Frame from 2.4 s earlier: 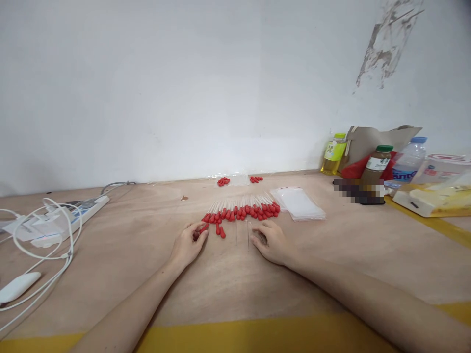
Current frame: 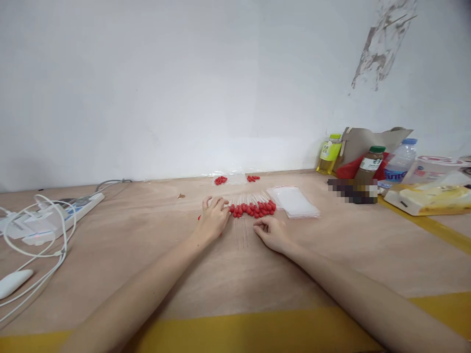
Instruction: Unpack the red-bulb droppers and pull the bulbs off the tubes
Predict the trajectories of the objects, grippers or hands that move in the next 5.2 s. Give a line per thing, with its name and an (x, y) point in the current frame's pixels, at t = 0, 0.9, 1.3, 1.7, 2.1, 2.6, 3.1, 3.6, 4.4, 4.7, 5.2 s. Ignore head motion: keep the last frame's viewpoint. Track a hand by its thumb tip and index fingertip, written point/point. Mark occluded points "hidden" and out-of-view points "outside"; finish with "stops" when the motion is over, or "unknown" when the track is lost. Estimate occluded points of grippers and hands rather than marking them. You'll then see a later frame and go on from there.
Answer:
red rubber bulb: (218, 231) (218, 231) (218, 231) (218, 231) (218, 231) (218, 232) (207, 230) stops
red rubber bulb: (214, 227) (214, 227) (214, 227) (214, 227) (214, 227) (212, 230) (201, 230) stops
red rubber bulb: (225, 208) (230, 238) (210, 236) (185, 219) (191, 226) hidden hidden hidden hidden hidden hidden
clear glass tube: (230, 200) (245, 237) (254, 236) (258, 222) (253, 226) (244, 234) (243, 237) (243, 237) hidden hidden hidden
red rubber bulb: hidden hidden hidden hidden hidden hidden hidden hidden (222, 210) (217, 209) (232, 237)
clear glass tube: hidden hidden hidden hidden hidden hidden hidden hidden (226, 202) (225, 201) (246, 236)
left hand: (228, 212)/(230, 214) (231, 244)/(235, 235) (214, 236)/(219, 236) (188, 223)/(192, 217) (199, 227)/(196, 224) (219, 235)/(224, 228) (206, 234)/(211, 231) (208, 234)/(209, 218) (227, 216)/(229, 214) (216, 212)/(220, 207) (227, 241)/(233, 235)
right hand: (257, 227)/(254, 227) (247, 239)/(241, 235) (258, 234)/(257, 239) (264, 225)/(255, 223) (260, 231)/(255, 232) (248, 236)/(245, 227) (247, 240)/(244, 227) (247, 238)/(244, 229) (254, 232)/(244, 220) (253, 229)/(249, 217) (248, 240)/(239, 234)

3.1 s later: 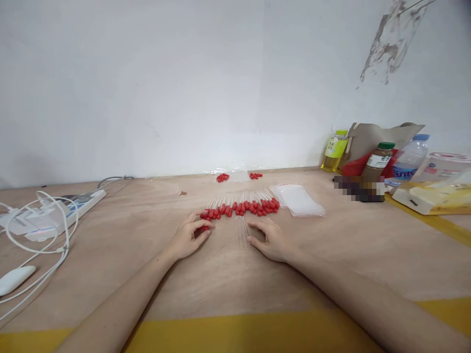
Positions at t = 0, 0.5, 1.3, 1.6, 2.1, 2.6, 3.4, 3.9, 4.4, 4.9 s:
red rubber bulb: hidden hidden (225, 207) (220, 206) (235, 235) (239, 242) (220, 231) (196, 222) (199, 225) hidden
clear glass tube: hidden hidden (228, 199) (228, 198) (250, 234) (249, 243) (251, 222) (253, 223) (248, 231) (249, 233)
left hand: (209, 231)/(213, 229) (210, 232)/(211, 216) (229, 214)/(232, 211) (219, 209)/(223, 204) (230, 239)/(236, 233) (238, 245)/(238, 247) (215, 233)/(221, 229) (200, 223)/(198, 218) (207, 226)/(205, 224) (213, 213)/(210, 212)
right hand: (251, 238)/(248, 225) (250, 236)/(248, 226) (258, 230)/(247, 218) (257, 227)/(253, 215) (252, 238)/(242, 232) (252, 240)/(246, 242) (262, 228)/(252, 222) (258, 225)/(253, 226) (253, 232)/(247, 230) (258, 226)/(250, 226)

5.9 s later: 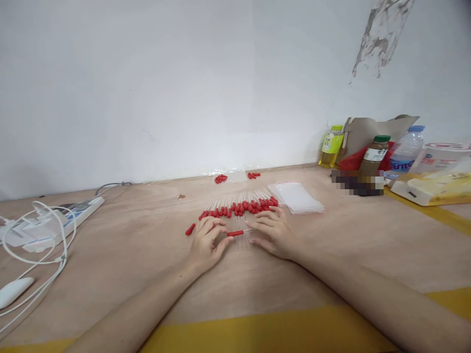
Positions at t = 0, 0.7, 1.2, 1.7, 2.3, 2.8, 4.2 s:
red rubber bulb: (235, 233) (238, 245) (199, 222) (196, 225) (195, 226) hidden hidden
clear glass tube: (250, 230) (249, 245) (260, 220) (255, 220) (248, 233) (249, 232) hidden
red rubber bulb: hidden hidden hidden hidden hidden (204, 215) (237, 241)
clear glass tube: hidden hidden hidden hidden hidden (209, 206) (249, 240)
left hand: (230, 237)/(229, 234) (238, 247)/(233, 249) (200, 223)/(205, 221) (201, 225)/(198, 224) (200, 222)/(199, 226) (214, 219)/(206, 216) (240, 243)/(238, 245)
right hand: (251, 239)/(245, 222) (251, 244)/(251, 246) (264, 224)/(260, 225) (264, 224)/(257, 223) (250, 230)/(250, 224) (253, 230)/(252, 224) (252, 242)/(249, 242)

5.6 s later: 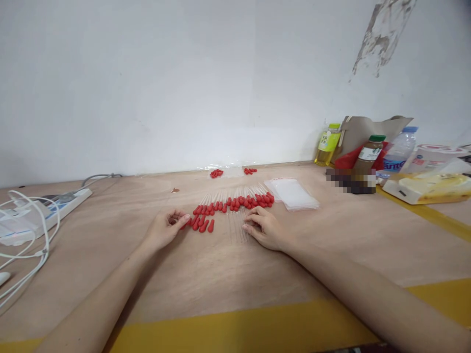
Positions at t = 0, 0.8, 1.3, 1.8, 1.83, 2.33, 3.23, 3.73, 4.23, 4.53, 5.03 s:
red rubber bulb: hidden (207, 207) (227, 228) (234, 234) (234, 234) (201, 219) (186, 219) hidden hidden hidden hidden
clear glass tube: hidden (212, 198) (248, 229) (243, 234) (243, 234) (260, 215) (244, 225) (247, 228) hidden hidden hidden
red rubber bulb: hidden hidden hidden hidden hidden hidden (197, 211) (194, 208) (190, 206) (190, 194) (224, 231)
clear glass tube: hidden hidden hidden hidden hidden hidden (204, 201) (202, 198) (200, 196) (194, 177) (241, 229)
left hand: (191, 218)/(188, 219) (215, 205)/(204, 211) (226, 229)/(220, 228) (233, 237)/(236, 231) (233, 236)/(235, 233) (204, 221)/(208, 221) (191, 215)/(188, 216) unknown
right hand: (246, 227)/(243, 225) (252, 219)/(250, 220) (247, 234)/(251, 201) (247, 234)/(244, 234) (247, 234)/(244, 235) (262, 217)/(259, 222) (245, 230)/(246, 221) (252, 222)/(253, 216) (257, 222)/(255, 217) (255, 225)/(251, 217) (255, 223)/(249, 216)

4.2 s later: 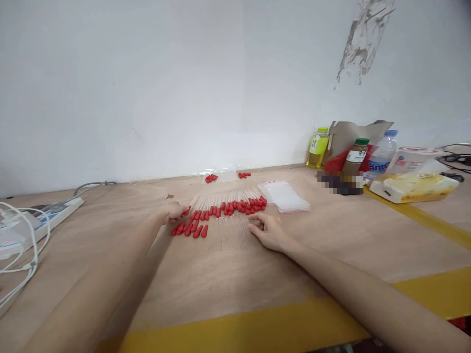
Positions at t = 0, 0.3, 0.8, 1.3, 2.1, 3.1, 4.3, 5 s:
red rubber bulb: (185, 212) (183, 200) (217, 235) (227, 247) (171, 202) (182, 224) hidden hidden
clear glass tube: (194, 201) (187, 183) (234, 233) (237, 246) (251, 210) (243, 225) hidden hidden
red rubber bulb: hidden hidden hidden hidden hidden (193, 215) (219, 237) (222, 246)
clear glass tube: hidden hidden hidden hidden hidden (200, 205) (236, 234) (235, 244)
left hand: (194, 206)/(185, 210) (186, 198)/(184, 203) (216, 239)/(221, 233) (224, 249)/(224, 247) (167, 209)/(171, 203) (188, 221)/(184, 221) (218, 239)/(214, 241) (219, 246)/(220, 247)
right hand: (250, 225)/(248, 220) (248, 228)/(244, 220) (247, 227)/(241, 220) (241, 245)/(241, 247) (261, 211)/(257, 217) (249, 224)/(244, 221) (242, 235)/(238, 222) (243, 243)/(243, 246)

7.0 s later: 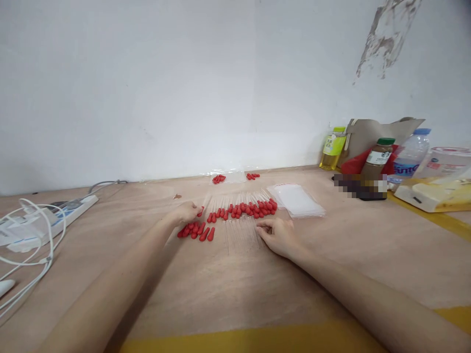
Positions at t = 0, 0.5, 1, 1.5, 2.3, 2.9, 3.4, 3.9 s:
red rubber bulb: (200, 212) (213, 236) (226, 246) (232, 256) (172, 210) (190, 229) hidden hidden
clear glass tube: (207, 201) (232, 230) (242, 245) (242, 255) (260, 223) (252, 233) (256, 236) (256, 236)
left hand: (205, 209)/(197, 214) (214, 237)/(219, 233) (228, 248)/(229, 244) (226, 254)/(229, 256) (174, 213)/(174, 208) (204, 225)/(203, 224) (205, 216)/(201, 221) unknown
right hand: (259, 228)/(256, 232) (260, 217)/(257, 225) (247, 251)/(243, 243) (247, 256)/(249, 258) (270, 227)/(265, 227) (258, 232)/(252, 233) (263, 228)/(253, 224) (266, 227)/(257, 224)

